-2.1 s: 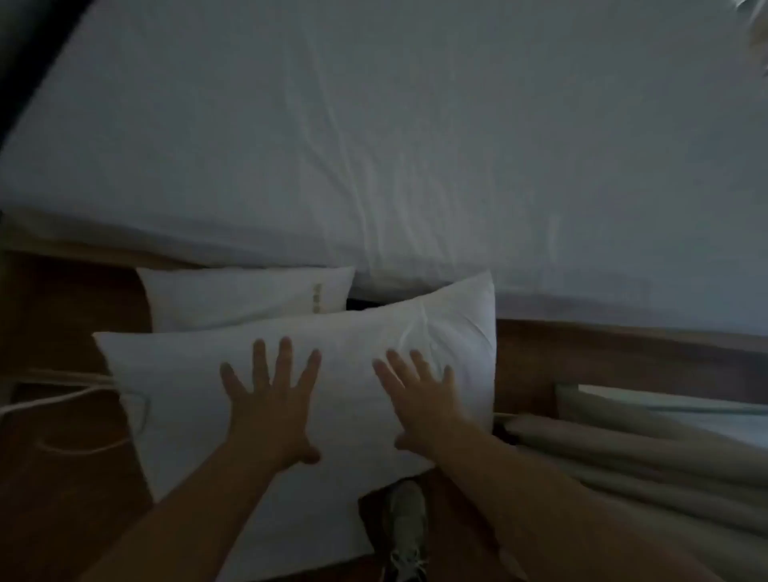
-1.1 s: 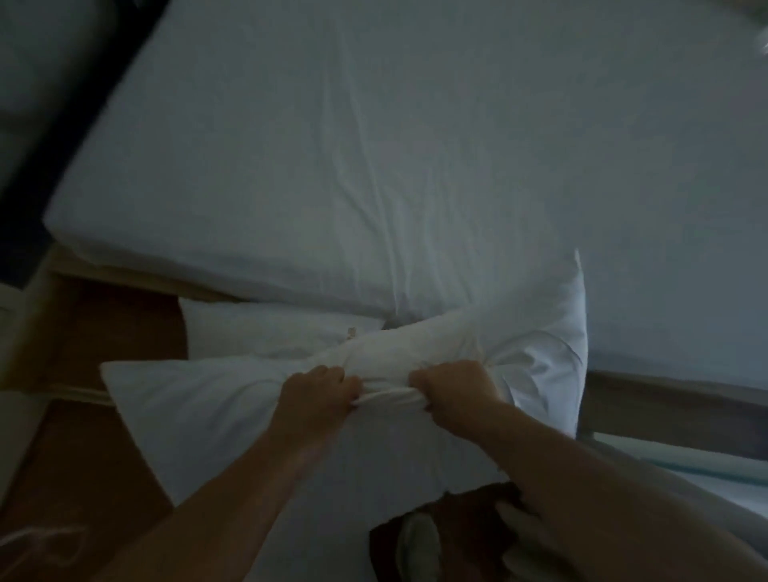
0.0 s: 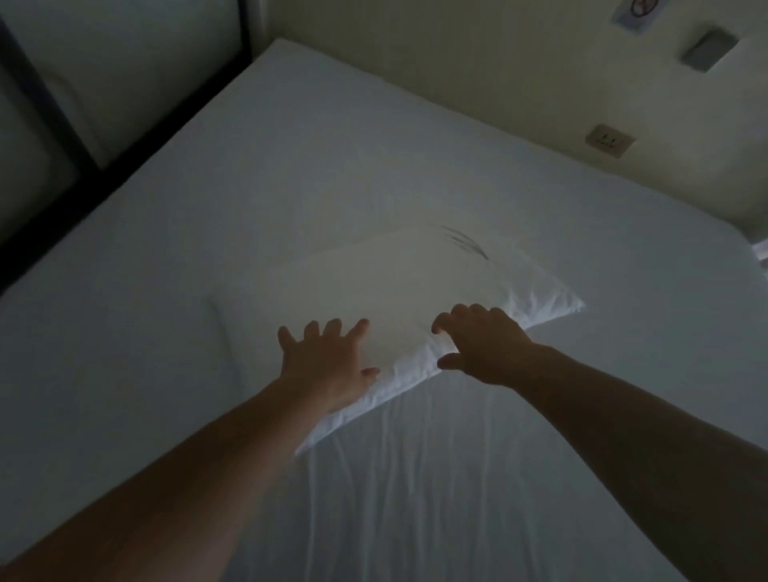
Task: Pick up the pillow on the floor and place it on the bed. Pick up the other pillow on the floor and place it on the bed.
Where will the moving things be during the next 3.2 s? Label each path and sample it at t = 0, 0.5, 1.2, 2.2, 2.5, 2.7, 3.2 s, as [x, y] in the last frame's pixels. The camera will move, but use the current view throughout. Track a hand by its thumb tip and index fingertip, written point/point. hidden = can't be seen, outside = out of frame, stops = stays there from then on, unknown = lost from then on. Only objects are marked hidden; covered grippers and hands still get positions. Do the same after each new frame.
white pillow with gold lettering: outside outside outside outside outside [18, 455] [163, 332]
left hand: [379, 365]/[365, 314] [256, 457]/[234, 407] outside outside outside outside [176, 323]/[100, 280]
right hand: [436, 361]/[437, 327] [303, 448]/[311, 393] outside outside outside [68, 401]/[36, 368] [152, 238]/[221, 208]

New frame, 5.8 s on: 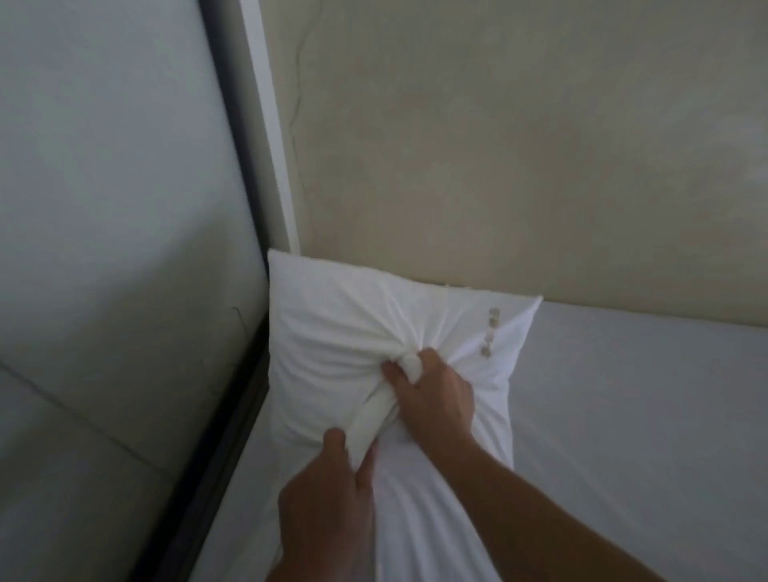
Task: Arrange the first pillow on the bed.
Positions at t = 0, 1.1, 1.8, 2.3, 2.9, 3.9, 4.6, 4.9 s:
white pillow with gold lettering: hidden [398, 423] [408, 387] [399, 405] stops

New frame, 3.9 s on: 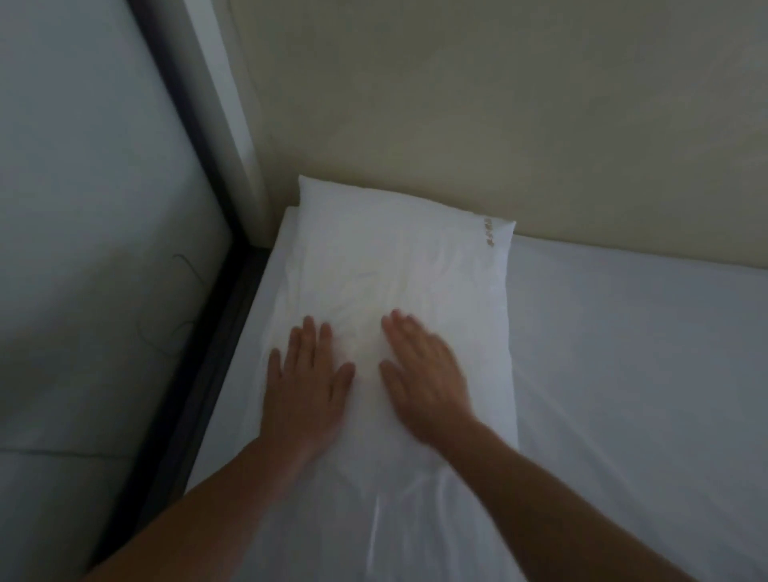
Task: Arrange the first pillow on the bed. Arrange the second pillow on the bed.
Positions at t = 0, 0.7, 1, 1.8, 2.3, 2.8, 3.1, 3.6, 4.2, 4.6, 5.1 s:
left hand: [346, 360]/[321, 322] [283, 454]/[254, 419] [391, 491]/[381, 426] outside outside unknown
right hand: [385, 361]/[387, 319] [466, 474]/[491, 429] [376, 535]/[394, 469] outside outside unknown

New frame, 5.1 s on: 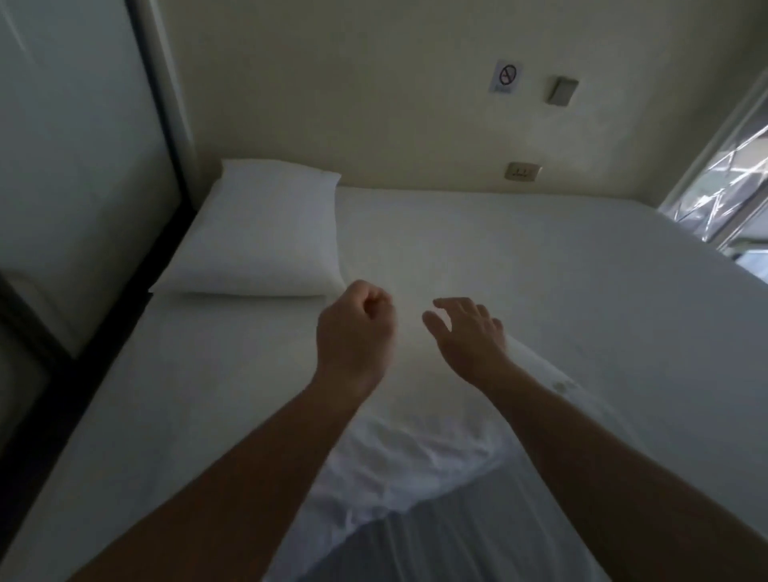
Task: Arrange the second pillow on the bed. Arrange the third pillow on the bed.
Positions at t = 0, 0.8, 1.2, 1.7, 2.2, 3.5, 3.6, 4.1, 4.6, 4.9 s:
white pillow with gold lettering: [420, 420] [359, 439] [346, 448] [184, 423] [151, 480] [180, 498] [181, 497] [221, 472] [222, 462] [205, 480]
left hand: [387, 300]/[392, 306] [361, 432]/[320, 400] [342, 434]/[313, 435] [191, 430]/[168, 475] [158, 475]/[148, 505] [151, 487]/[137, 515] [145, 494]/[131, 522] [256, 496]/[152, 545] [175, 513]/[118, 538] [154, 544]/[156, 550]
right hand: [428, 311]/[433, 302] [384, 386]/[400, 350] [389, 366]/[402, 369] [203, 314]/[244, 325] [142, 382]/[187, 378] [163, 400]/[184, 397] [177, 401]/[183, 397] [161, 375]/[192, 374] [216, 366]/[183, 356] [211, 382]/[190, 375]

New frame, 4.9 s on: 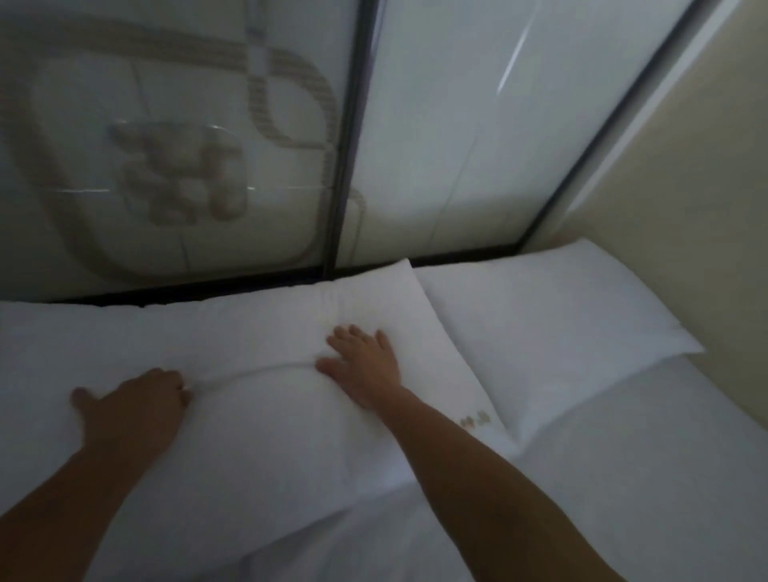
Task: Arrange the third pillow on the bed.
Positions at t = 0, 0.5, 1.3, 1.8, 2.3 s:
white pillow with gold lettering: [240, 402] [232, 420] [250, 415] stops
left hand: [173, 390]/[175, 395] [158, 364]/[155, 376] [99, 378]/[37, 358] [166, 374]/[136, 340] [150, 471]/[105, 419]
right hand: [321, 356]/[329, 337] [348, 331]/[352, 336] [373, 304]/[396, 283] [334, 335]/[349, 307] [340, 409]/[358, 369]

